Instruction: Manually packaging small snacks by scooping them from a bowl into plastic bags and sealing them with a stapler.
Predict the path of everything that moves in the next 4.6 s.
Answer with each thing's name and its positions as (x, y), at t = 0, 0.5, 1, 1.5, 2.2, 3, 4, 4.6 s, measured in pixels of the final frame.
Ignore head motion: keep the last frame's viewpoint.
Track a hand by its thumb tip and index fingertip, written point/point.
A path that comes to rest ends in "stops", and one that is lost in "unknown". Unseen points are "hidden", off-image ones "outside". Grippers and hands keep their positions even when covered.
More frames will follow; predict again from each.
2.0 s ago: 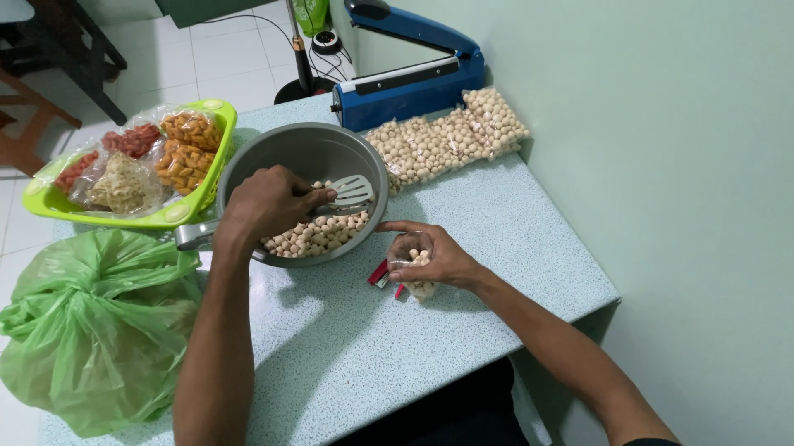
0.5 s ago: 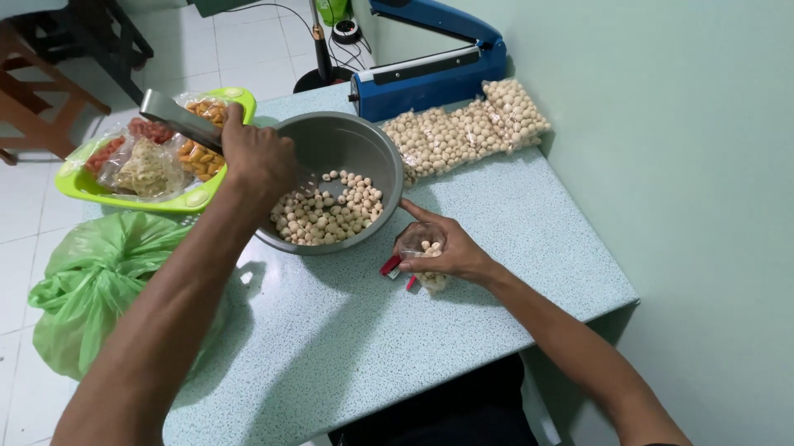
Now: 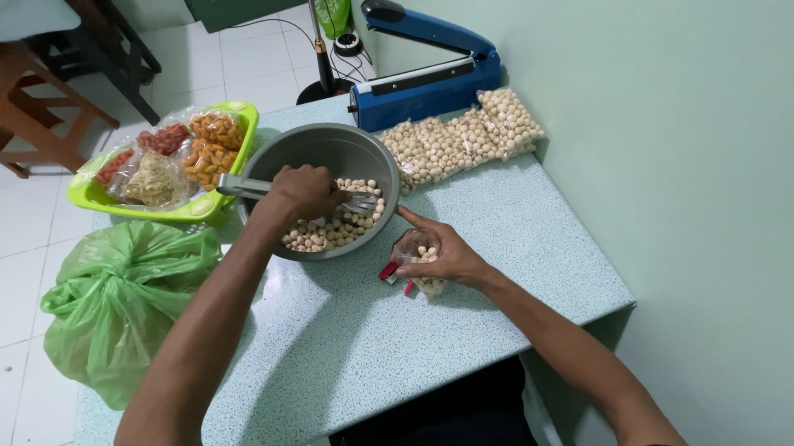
metal slotted tongs: (298, 195) (295, 196) (288, 196) (292, 200) (290, 198) (335, 210) (250, 168) (291, 194)
left hand: (353, 194)/(330, 209) (340, 184)/(332, 191) (330, 185)/(323, 195) (337, 188)/(331, 197) (339, 190)/(330, 201) (393, 216)/(380, 217) (329, 180)/(307, 190) (344, 187)/(322, 199)
right hand: (402, 278)/(395, 208) (405, 286)/(395, 232) (402, 277)/(394, 230) (402, 272)/(395, 227) (399, 274)/(395, 237) (408, 270)/(401, 238) (403, 269)/(398, 232) (401, 270)/(398, 207)

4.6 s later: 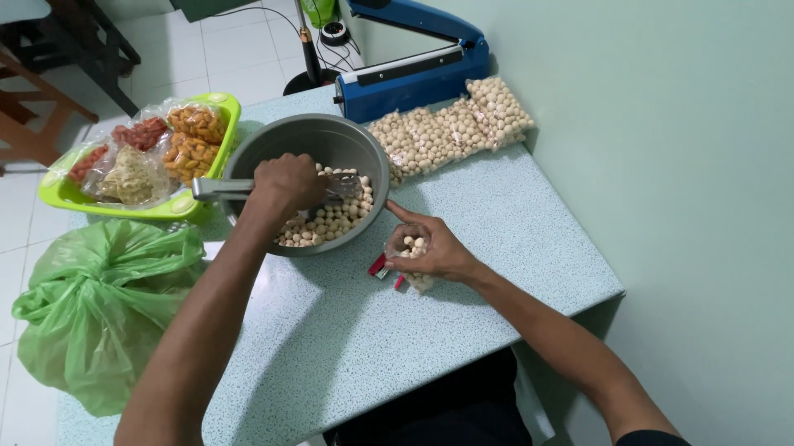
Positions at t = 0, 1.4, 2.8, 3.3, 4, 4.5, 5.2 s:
metal slotted tongs: (275, 190) (282, 203) (257, 189) (288, 196) (280, 198) (273, 202) (311, 215)
left hand: (330, 182)/(308, 195) (330, 195)/(325, 202) (321, 199)/(290, 206) (336, 181)/(319, 195) (323, 178)/(315, 193) (315, 185)/(308, 199) (369, 209)/(353, 222)
right hand: (390, 266)/(386, 201) (390, 264)/(380, 216) (390, 263)/(384, 198) (389, 263)/(385, 200) (388, 263)/(378, 214) (387, 265)/(376, 219) (393, 261)/(387, 225)

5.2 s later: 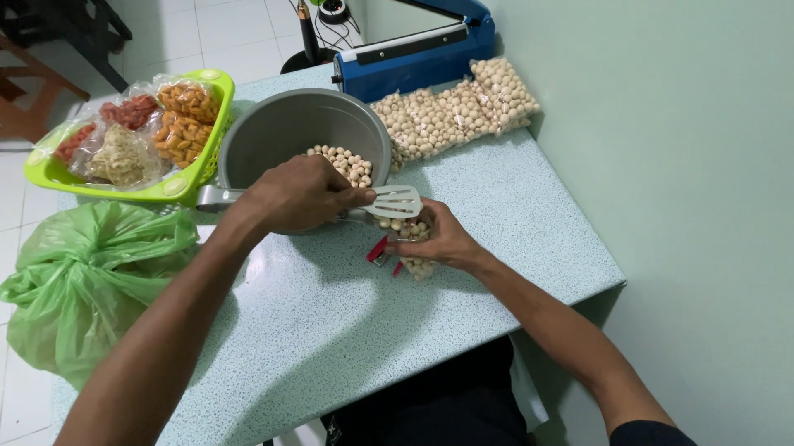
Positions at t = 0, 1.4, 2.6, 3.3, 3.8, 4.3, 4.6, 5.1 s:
metal slotted tongs: (310, 201) (318, 194) (244, 161) (289, 176) (280, 179) (265, 189) (263, 188) (306, 204)
left hand: (370, 195)/(353, 208) (392, 207)/(368, 211) (294, 160)/(281, 170) (339, 158)/(320, 175) (328, 150)/(314, 170) (315, 167)/(304, 187) (312, 166)/(307, 185) (365, 191)/(351, 209)
right hand: (394, 249)/(389, 211) (395, 246)/(392, 214) (393, 244)/(389, 182) (391, 247)/(387, 183) (390, 250)/(379, 204) (388, 249)/(380, 197) (387, 248)/(380, 200) (393, 247)/(389, 213)

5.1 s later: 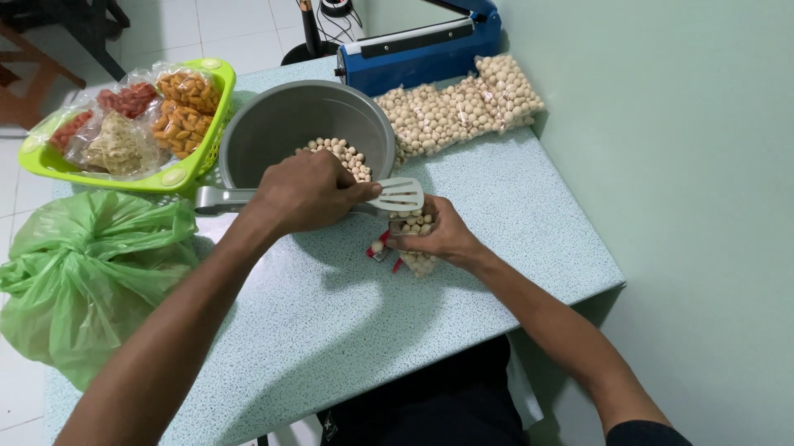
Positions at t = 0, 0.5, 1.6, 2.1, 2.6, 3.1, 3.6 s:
metal slotted tongs: (310, 198) (325, 198) (31, 340) (82, 270) (159, 245) (156, 228) (156, 228)
small open clear bag of round snacks: (416, 242) (419, 245) (412, 239) (414, 238) (346, 267) (338, 248) (457, 223)
left hand: (369, 186)/(355, 204) (405, 202)/(369, 203) (168, 306)/(153, 349) (258, 223)/(183, 262) (233, 216)/(197, 210) (333, 277)/(312, 285) (458, 262)/(433, 217)
right hand: (396, 244)/(393, 209) (389, 241)/(386, 202) (392, 243)/(392, 213) (393, 245)/(393, 216) (315, 288)/(305, 249) (305, 250)/(296, 206) (438, 214)/(443, 181)

